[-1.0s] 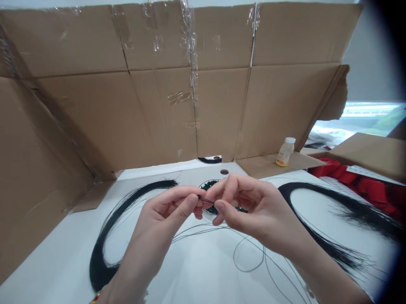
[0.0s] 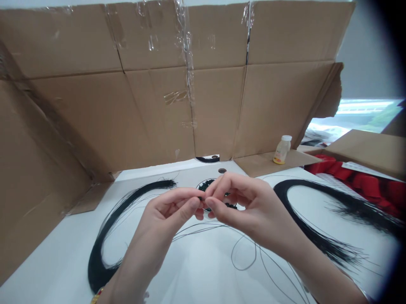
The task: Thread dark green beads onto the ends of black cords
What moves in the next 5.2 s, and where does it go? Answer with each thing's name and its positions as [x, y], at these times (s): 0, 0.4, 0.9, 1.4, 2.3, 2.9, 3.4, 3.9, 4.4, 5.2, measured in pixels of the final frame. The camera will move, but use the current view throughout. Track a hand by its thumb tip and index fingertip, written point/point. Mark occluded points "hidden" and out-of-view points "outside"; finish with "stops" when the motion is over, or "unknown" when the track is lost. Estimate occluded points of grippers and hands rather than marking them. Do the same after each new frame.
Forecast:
black cord with green beads: [207, 203] [219, 197] [222, 208] [225, 202] [218, 198] [210, 197] [209, 198] [212, 204] [209, 215] [212, 215]
dark green bead: [200, 199] [201, 198] [193, 191] [178, 184] [187, 194] hidden hidden hidden hidden hidden
left hand: [205, 195]/[208, 195] [203, 194]/[197, 192] [192, 185]/[192, 197] [176, 178]/[177, 189] [183, 188]/[184, 200] [195, 192]/[195, 206] [197, 194]/[197, 207] [197, 213]/[197, 208] [203, 219]/[206, 229] [209, 222]/[209, 233]
right hand: [201, 207]/[215, 212] [200, 204]/[210, 207] [211, 180]/[205, 194] [223, 195]/[223, 198] [220, 200]/[229, 200] [215, 203]/[228, 204] [214, 203]/[227, 205] [215, 207]/[226, 209] [214, 213]/[221, 213] [214, 220]/[223, 216]

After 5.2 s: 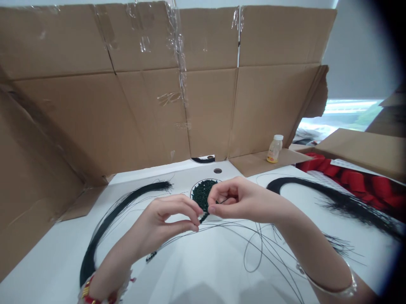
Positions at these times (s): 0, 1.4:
black cord with green beads: [204, 216] [216, 220]
left hand: [201, 223]/[201, 234] [144, 242]/[145, 250]
right hand: [207, 221]/[216, 216] [276, 201]/[279, 217]

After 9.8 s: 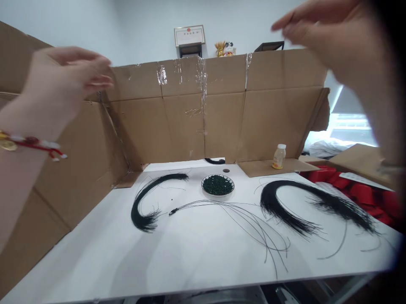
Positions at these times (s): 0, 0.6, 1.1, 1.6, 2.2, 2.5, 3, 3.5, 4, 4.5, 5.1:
thin black cord: [284, 72] [226, 210] [231, 203] [229, 172] [240, 162] [246, 157] [248, 159] [257, 161] [248, 159] [218, 149] [215, 148]
left hand: [124, 73]/[123, 70] [209, 161]/[209, 162] [213, 159]/[214, 161] [211, 146]/[211, 148] [213, 168]/[214, 167] [214, 184]/[213, 183] [214, 182]/[213, 182] [215, 180]/[213, 181] [215, 168]/[217, 171] [209, 152]/[214, 154] [210, 149]/[216, 151]
right hand: [276, 45]/[265, 40] [210, 168]/[211, 166] [213, 164]/[215, 166] [209, 148]/[213, 151] [225, 140]/[228, 145] [238, 136]/[242, 142] [238, 138]/[243, 144] [252, 136]/[256, 140] [238, 141]/[242, 146] [217, 149]/[221, 153] [214, 151]/[218, 153]

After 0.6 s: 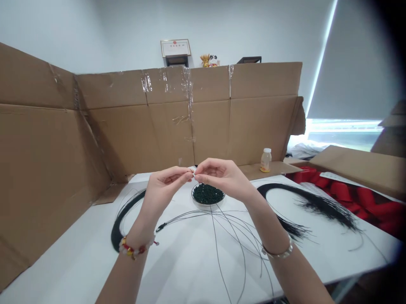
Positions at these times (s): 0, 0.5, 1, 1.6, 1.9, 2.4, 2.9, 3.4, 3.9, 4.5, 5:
thin black cord: [214, 228] [219, 220] [217, 182] [228, 171] [234, 165] [236, 167] [244, 168] [236, 167] [206, 157] stops
left hand: [194, 172]/[195, 173] [198, 170]/[200, 172] [197, 154]/[198, 157] [203, 177]/[203, 175] [205, 193]/[204, 192] [205, 190]/[204, 191] [206, 188]/[204, 190] [205, 177]/[207, 179] [197, 160]/[202, 162] [197, 157]/[203, 159] [198, 157]/[203, 163]
right hand: [195, 180]/[196, 177] [198, 176]/[200, 177] [196, 157]/[200, 160] [212, 148]/[216, 153] [225, 144]/[229, 150] [225, 145]/[231, 151] [239, 143]/[242, 147] [225, 148]/[229, 153] [205, 157]/[209, 161] [202, 159]/[205, 162] [202, 160]/[205, 162]

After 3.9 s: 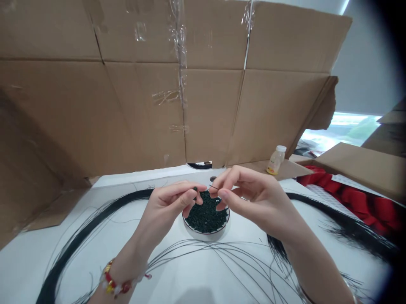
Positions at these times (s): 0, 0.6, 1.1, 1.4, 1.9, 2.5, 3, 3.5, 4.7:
thin black cord: [219, 191] [213, 193] [214, 196] [214, 197] [214, 197] [211, 198] [212, 202] [212, 206] [212, 206]
dark green bead: [195, 189] [198, 191] [198, 192] [199, 192] [199, 192] [200, 194] [201, 196] [202, 199] [205, 203]
dark green bead: hidden [196, 203] [197, 204] [197, 206] [197, 206] [197, 208] [197, 210] [199, 213] hidden
left hand: [196, 189]/[205, 191] [199, 189]/[212, 194] [201, 190]/[212, 204] [200, 191]/[213, 206] [199, 192]/[212, 208] [199, 193]/[214, 194] [199, 196]/[213, 203] [201, 198]/[216, 201] [205, 203]/[221, 201]
right hand: [217, 191]/[227, 200] [211, 200]/[222, 212] [210, 203]/[223, 216] [211, 203]/[224, 216] [213, 205]/[225, 221] [211, 203]/[223, 215] [211, 211]/[234, 225] [211, 214]/[230, 226] [212, 211]/[227, 224]

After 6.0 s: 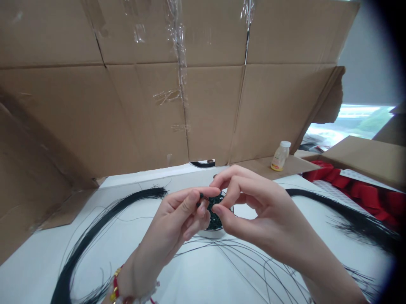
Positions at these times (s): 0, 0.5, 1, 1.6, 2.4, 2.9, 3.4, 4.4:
thin black cord: [214, 201] [214, 202] [215, 203] [215, 206] [213, 200] [209, 195] [206, 200] [204, 200]
dark green bead: [201, 195] [204, 196] [204, 198] [205, 200] [210, 197] [205, 192] [200, 195] [199, 191]
dark green bead: [198, 203] [201, 206] [200, 207] [201, 210] [205, 209] [196, 202] [195, 200] [194, 196]
left hand: [199, 188]/[219, 192] [203, 189]/[221, 191] [202, 191]/[222, 191] [202, 195]/[221, 199] [210, 195]/[219, 192] [197, 187]/[200, 197] [188, 185]/[194, 198] [191, 189]/[198, 197]
right hand: [215, 212]/[236, 223] [215, 212]/[238, 223] [214, 215]/[237, 223] [216, 218]/[237, 226] [214, 206]/[224, 217] [212, 204]/[225, 214] [209, 208]/[227, 220] [206, 209]/[223, 222]

